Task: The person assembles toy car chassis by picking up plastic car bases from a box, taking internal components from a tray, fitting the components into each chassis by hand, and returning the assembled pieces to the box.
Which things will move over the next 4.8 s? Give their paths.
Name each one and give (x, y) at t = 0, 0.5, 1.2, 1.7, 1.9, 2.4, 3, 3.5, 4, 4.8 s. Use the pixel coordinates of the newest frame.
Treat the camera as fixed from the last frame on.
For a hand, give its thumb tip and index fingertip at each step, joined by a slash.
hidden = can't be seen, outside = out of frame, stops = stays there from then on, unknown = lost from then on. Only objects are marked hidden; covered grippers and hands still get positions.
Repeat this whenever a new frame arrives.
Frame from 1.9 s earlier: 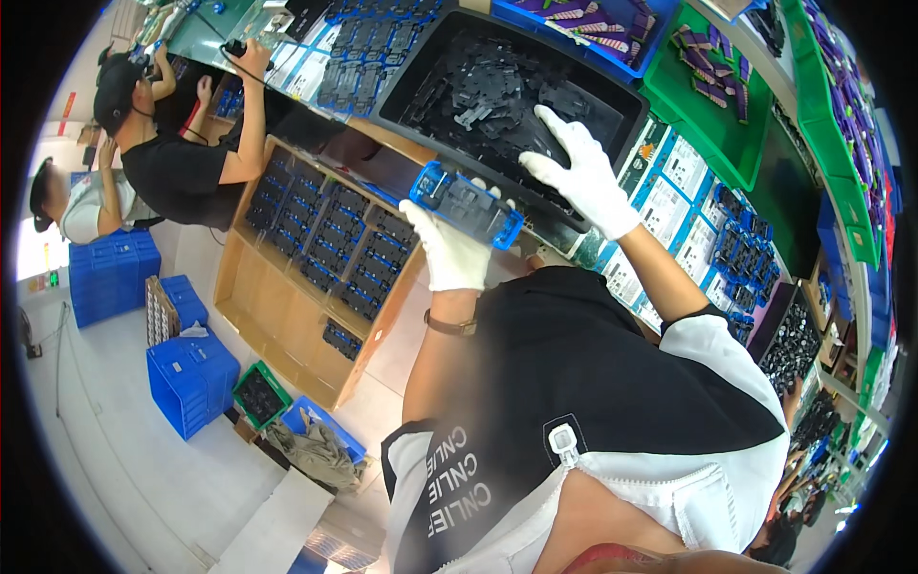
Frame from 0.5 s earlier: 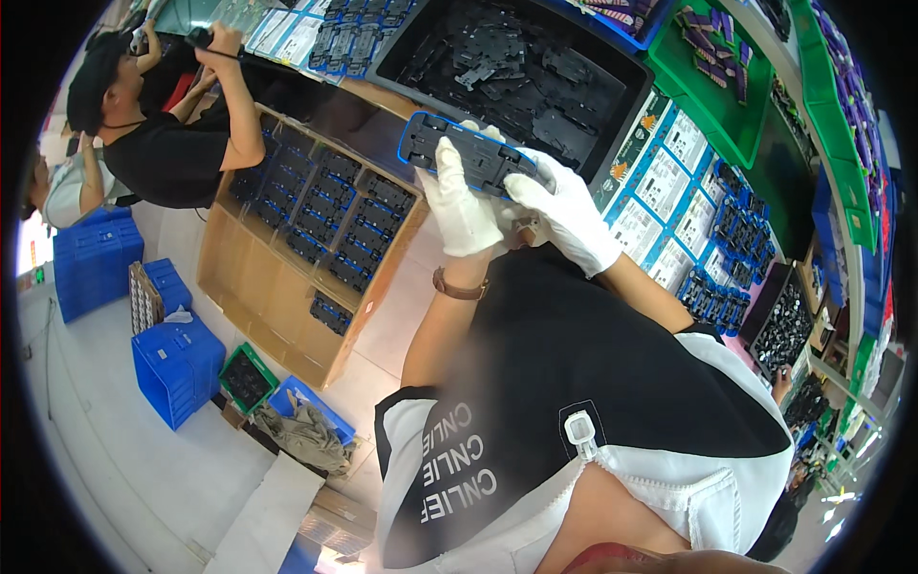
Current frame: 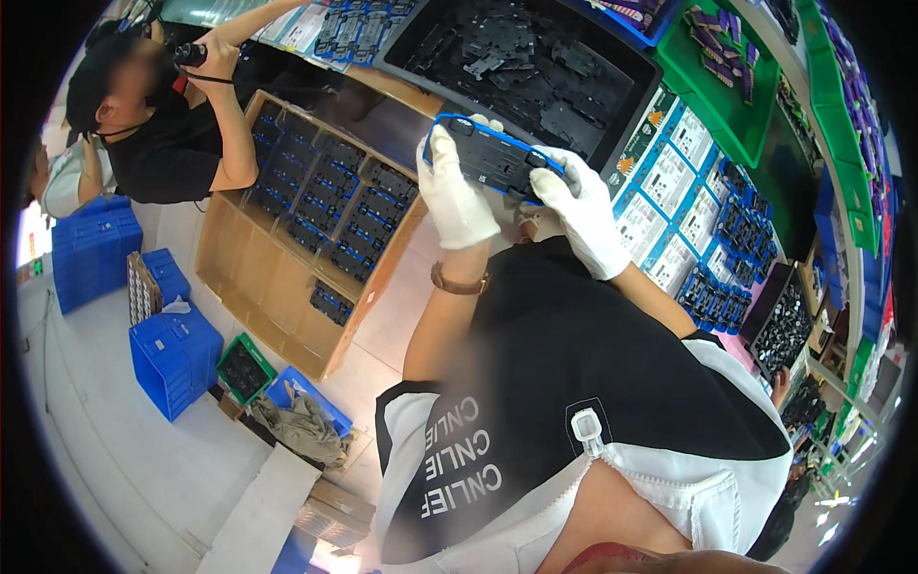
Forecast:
blue toy car body: (493, 158) (424, 179) (304, 338) (326, 327) stops
black plastic chassis plate: (493, 161) (425, 181) (304, 338) (326, 327) stops
blue toy car body: hidden hidden hidden hidden hidden hidden (553, 133) (482, 151) (511, 151) (496, 142)
black plastic chassis plate: hidden hidden hidden hidden hidden hidden hidden (583, 51) (526, 145) (496, 145)
left hand: (434, 133)/(460, 119) (422, 162)/(413, 149) (311, 325)/(310, 325) (321, 321)/(324, 320) (313, 314)/(310, 324) (309, 177)/(311, 170) (469, 121)/(523, 108) (404, 151)/(458, 129) (453, 120)/(511, 122) (481, 128)/(478, 116)
right hand: (538, 173)/(529, 158) (481, 181)/(479, 167) (450, 178)/(448, 168) (573, 189)/(569, 189) (650, 212)/(638, 215) (697, 234)/(694, 241) (572, 163)/(572, 186) (583, 94)/(586, 93) (548, 174)/(534, 150) (546, 174)/(526, 136)

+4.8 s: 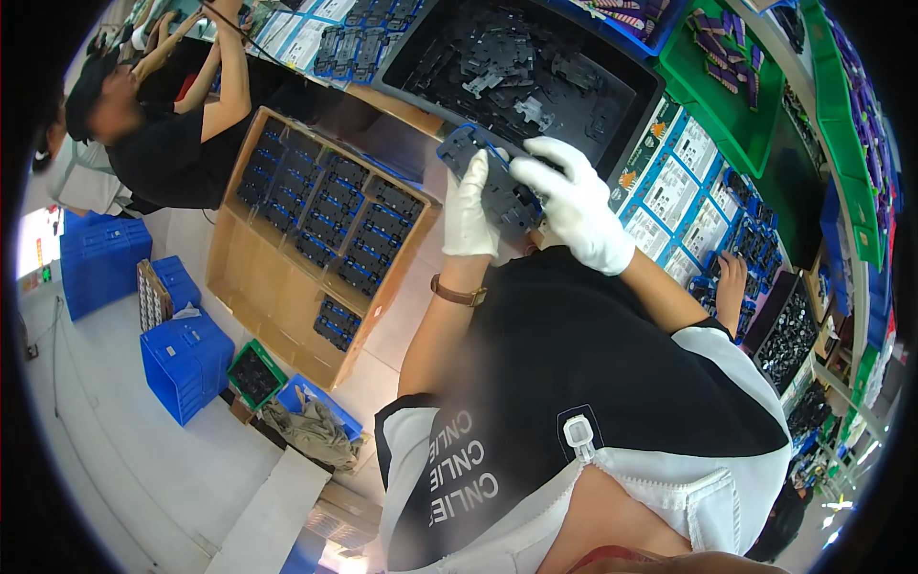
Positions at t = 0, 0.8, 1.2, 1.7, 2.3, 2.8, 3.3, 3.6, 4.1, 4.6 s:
blue toy car body: (491, 178) (496, 177) (459, 193) (338, 286) (344, 350) (318, 351) stops
black plastic chassis plate: (491, 181) (496, 179) (460, 196) (338, 286) (344, 350) (318, 351) stops
blue toy car body: hidden hidden hidden hidden hidden hidden (692, 310) (690, 299) (618, 198) (454, 189)
left hand: (479, 155)/(476, 142) (483, 154)/(484, 144) (407, 174)/(424, 166) (322, 289)/(337, 284) (334, 344)/(331, 345) (312, 350)/(318, 347) (349, 204)/(352, 198) (421, 176)/(430, 170) (550, 177)/(574, 166) (394, 189)/(445, 156)
right hand: (543, 203)/(523, 165) (528, 205)/(526, 176) (484, 216)/(488, 181) (384, 269)/(386, 235) (461, 191)/(463, 187) (559, 240)/(556, 234) (660, 322)/(668, 314) (669, 318)/(673, 321) (630, 232)/(630, 216) (536, 118)/(545, 96)

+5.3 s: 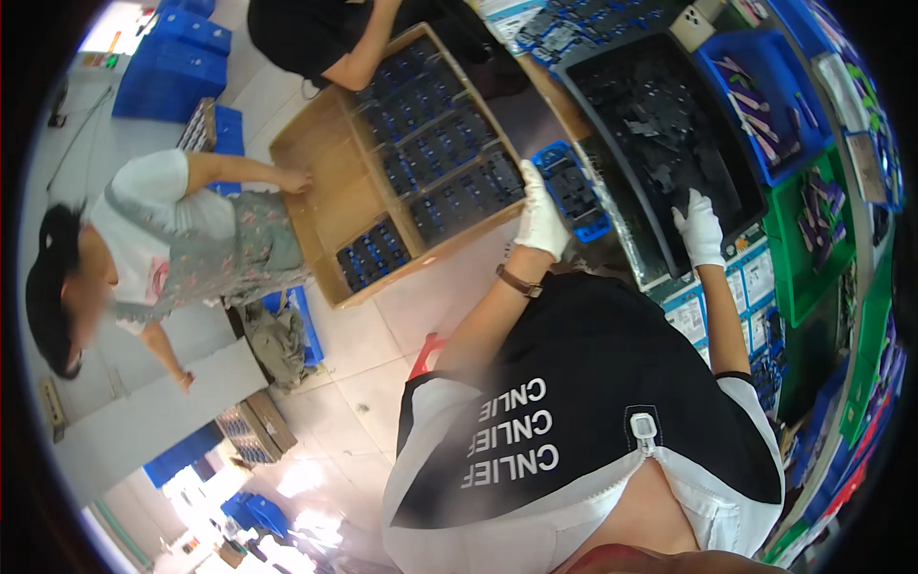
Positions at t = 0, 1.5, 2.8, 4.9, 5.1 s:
blue toy car body: (571, 192) (529, 186) (568, 215) (680, 198) (672, 178)
black plastic chassis plate: hidden (565, 189) (632, 164) (678, 199) (670, 179)
left hand: (516, 161)/(571, 164) (471, 187)/(530, 150) (498, 173)/(574, 171) (667, 184)/(669, 180) (665, 171)/(661, 161)
right hand: (676, 207)/(695, 187) (584, 229)/(610, 173) (612, 178)/(620, 171) (697, 229)/(693, 215) (688, 206)/(687, 194)

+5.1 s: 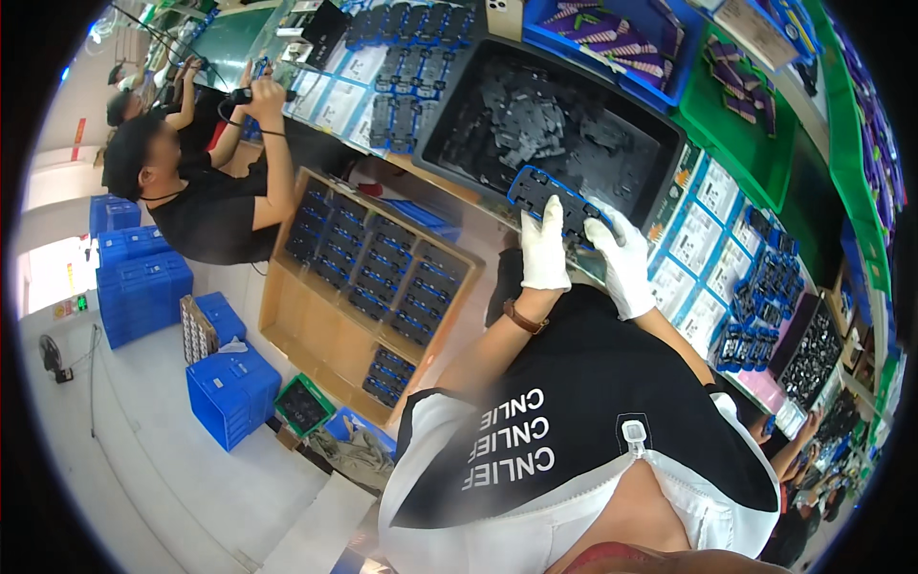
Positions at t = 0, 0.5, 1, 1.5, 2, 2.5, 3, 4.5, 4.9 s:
blue toy car body: (561, 207) (355, 80) hidden hidden hidden (393, 66) stops
black plastic chassis plate: (561, 208) (355, 80) hidden hidden hidden (393, 66) stops
blue toy car body: hidden hidden hidden (709, 352) (687, 276) (530, 150) (525, 160) (555, 159) (562, 146)
black plastic chassis plate: hidden hidden hidden hidden hidden hidden (633, 132) (567, 150) (564, 148)
left hand: (553, 201)/(549, 186) (360, 81)/(347, 79) (360, 71)/(361, 64) (382, 71)/(386, 67) (631, 210)/(636, 184) (479, 136)/(522, 123) (471, 141)/(528, 137) (533, 165)/(557, 136) (556, 146)/(583, 139)
right hand: (589, 224)/(587, 205) (609, 169)/(613, 153) (686, 275)/(675, 279) (709, 364)/(703, 367) (698, 299)/(697, 297) (604, 156)/(619, 132) (617, 141)/(643, 123) (578, 186)/(596, 144) (576, 175)/(591, 138)

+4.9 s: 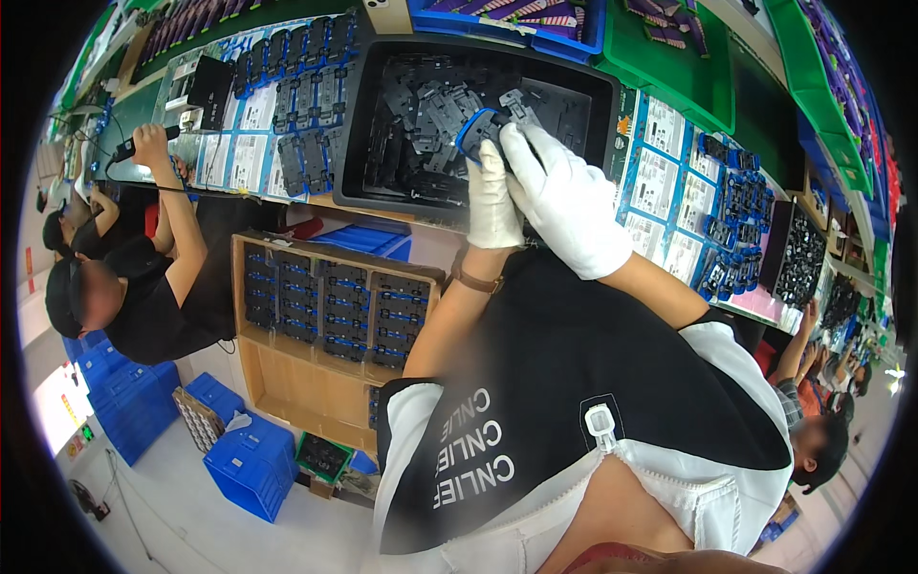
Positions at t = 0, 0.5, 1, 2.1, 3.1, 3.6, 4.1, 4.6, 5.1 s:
blue toy car body: (488, 143) (486, 147) (492, 142) (513, 147) (487, 133) (256, 126) hidden hidden hidden
black plastic chassis plate: (491, 145) (489, 147) (494, 144) (513, 150) (487, 135) (256, 126) hidden hidden hidden
blue toy car body: hidden hidden hidden hidden hidden hidden (719, 267) (707, 279) (684, 234)
left hand: (481, 146)/(509, 125) (461, 129)/(486, 121) (484, 123)/(491, 119) (496, 127)/(504, 114) (477, 133)/(476, 119) (257, 127)/(248, 128) (271, 107)/(267, 107) (383, 54)/(383, 49) (614, 155)/(636, 181)
right hand: (513, 173)/(519, 127) (521, 188)/(535, 123) (527, 199)/(535, 145) (541, 177)/(538, 149) (511, 160)/(519, 128) (592, 134)/(584, 129) (667, 242)/(657, 241) (692, 292)/(690, 290) (668, 263)/(666, 249)

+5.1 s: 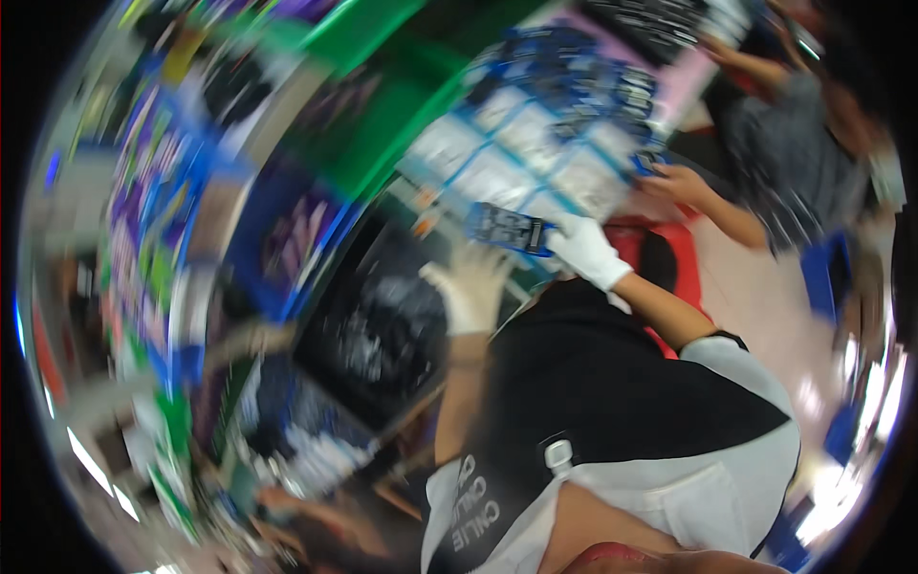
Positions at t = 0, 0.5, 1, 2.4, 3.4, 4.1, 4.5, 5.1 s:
blue toy car body: (514, 230) (390, 389) (397, 411) (386, 419) (371, 431) (364, 435) (333, 456) hidden
black plastic chassis plate: hidden hidden (379, 283) (380, 412) (390, 402) (380, 408) (348, 432) hidden
left hand: (418, 272)/(461, 234) (379, 410)/(382, 365) (393, 426)/(391, 385) (396, 420)/(382, 385) (371, 414)/(368, 401) (360, 416)/(358, 406) (338, 445)/(341, 434) (317, 437)/(317, 435)
right hand: (552, 234)/(541, 225) (403, 304)/(388, 278) (393, 290)/(394, 278) (405, 412)/(363, 397) (404, 401)/(400, 379) (393, 392)/(388, 379) (385, 388)/(373, 370) (439, 260)/(442, 247)

